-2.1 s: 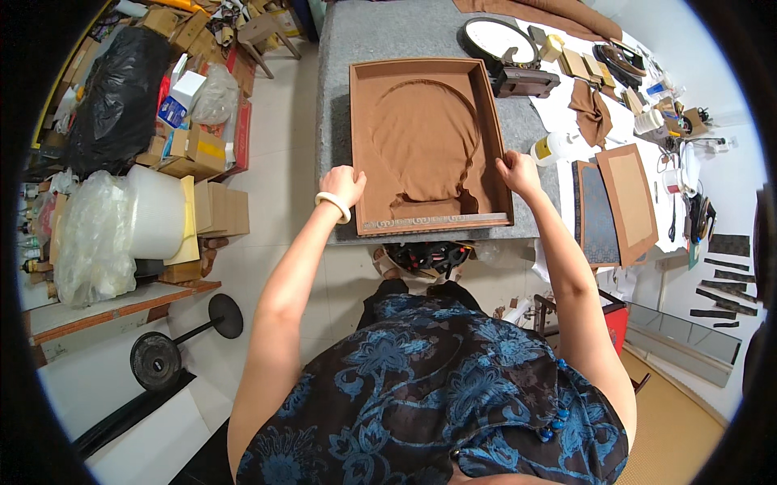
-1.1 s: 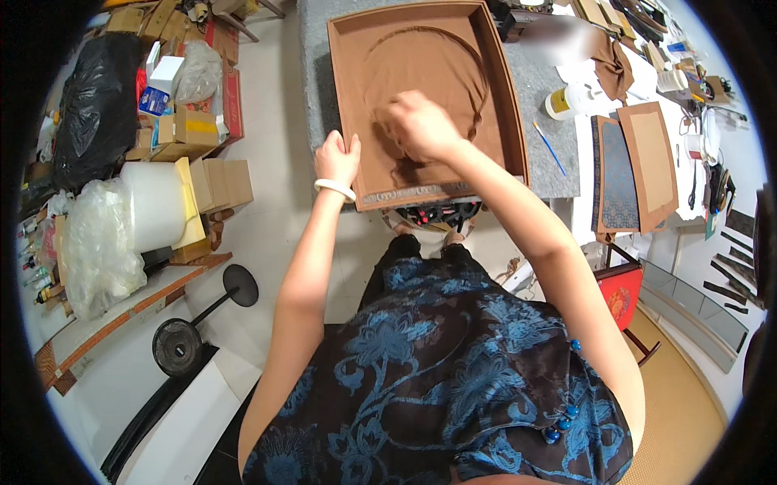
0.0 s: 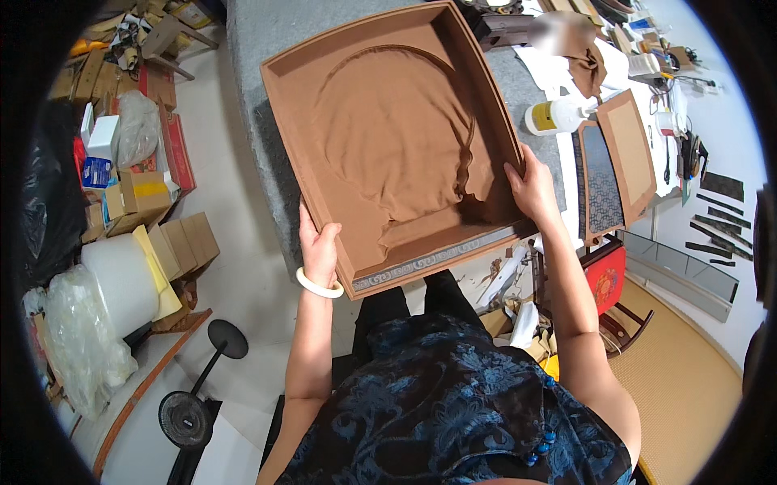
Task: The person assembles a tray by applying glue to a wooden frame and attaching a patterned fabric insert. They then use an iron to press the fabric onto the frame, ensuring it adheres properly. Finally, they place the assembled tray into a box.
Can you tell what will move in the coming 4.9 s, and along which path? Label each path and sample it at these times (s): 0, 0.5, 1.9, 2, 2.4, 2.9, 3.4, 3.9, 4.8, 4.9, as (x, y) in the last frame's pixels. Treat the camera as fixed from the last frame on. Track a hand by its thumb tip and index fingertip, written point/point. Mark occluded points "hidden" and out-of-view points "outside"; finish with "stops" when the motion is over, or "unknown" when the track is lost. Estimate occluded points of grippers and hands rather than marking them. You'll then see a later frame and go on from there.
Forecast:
patterned box with brown fabric lining: (398, 152) (441, 104) (428, 206) (428, 208) (428, 203) (417, 200) (405, 182) (398, 213) (401, 217) (404, 217)
left hand: (336, 226)/(315, 187) (405, 193)/(389, 170) (240, 247)/(226, 237) (238, 248)/(224, 241) (221, 242)/(215, 254) (220, 237)/(215, 239) (247, 229)/(243, 247) (252, 198)/(233, 220) (267, 236)/(247, 255) (266, 235)/(246, 255)
right hand: (508, 165)/(514, 144) (560, 150)/(550, 84) (612, 172)/(584, 146) (617, 187)/(588, 162) (540, 209)/(568, 203) (534, 205)/(560, 199) (525, 185)/(550, 179) (503, 143)/(526, 133) (507, 174)/(527, 169) (510, 171)/(530, 171)

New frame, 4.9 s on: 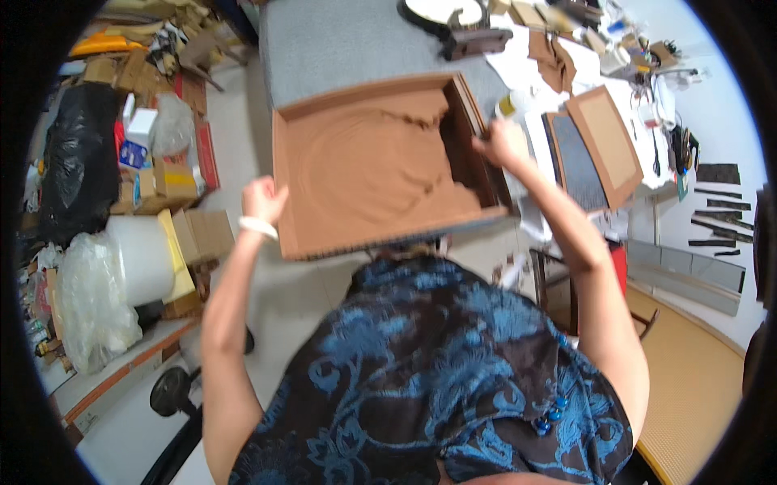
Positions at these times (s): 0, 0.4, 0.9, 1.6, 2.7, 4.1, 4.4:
patterned box with brown fabric lining: (386, 166) (387, 158) (376, 159) (369, 158) (399, 158) (398, 161) (381, 165)
left hand: (282, 187)/(264, 201) (296, 182)/(280, 196) (285, 189)/(292, 190) (310, 177)/(320, 174) (486, 157)/(461, 152) (372, 218)/(364, 214) (358, 239)/(355, 236)
right hand: (473, 138)/(492, 138) (479, 154)/(493, 152) (397, 152)/(412, 148) (303, 172)/(321, 176) (499, 162)/(499, 161) (451, 196)/(451, 186) (385, 243)/(383, 226)

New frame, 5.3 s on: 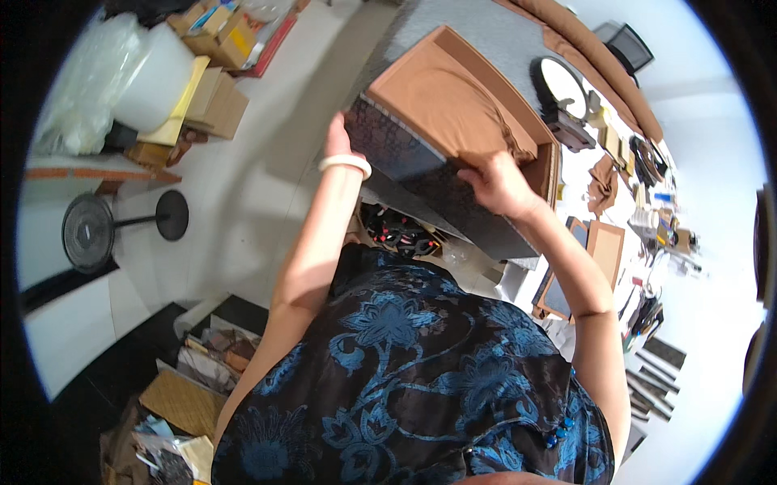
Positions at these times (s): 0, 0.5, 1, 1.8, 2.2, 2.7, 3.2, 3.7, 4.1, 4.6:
patterned box with brown fabric lining: (455, 139) (533, 116) (579, 155) (540, 149) (540, 159) (525, 149) (508, 121) (483, 139) (505, 140) (492, 139)
left hand: (337, 109)/(352, 108) (513, 104)/(489, 75) (616, 84)/(614, 60) (608, 91)/(598, 59) (546, 254)/(553, 190) (529, 245)/(527, 169) (469, 126)/(454, 95) (493, 98)/(478, 52) (489, 256)/(524, 215) (468, 254)/(512, 218)
right hand: (463, 176)/(463, 166) (484, 217)/(492, 201) (617, 163)/(592, 152) (617, 141)/(588, 134) (492, 257)/(501, 237) (492, 255)/(505, 229) (493, 185)/(506, 178) (533, 94)/(518, 97) (508, 231)/(490, 223) (477, 247)/(486, 225)

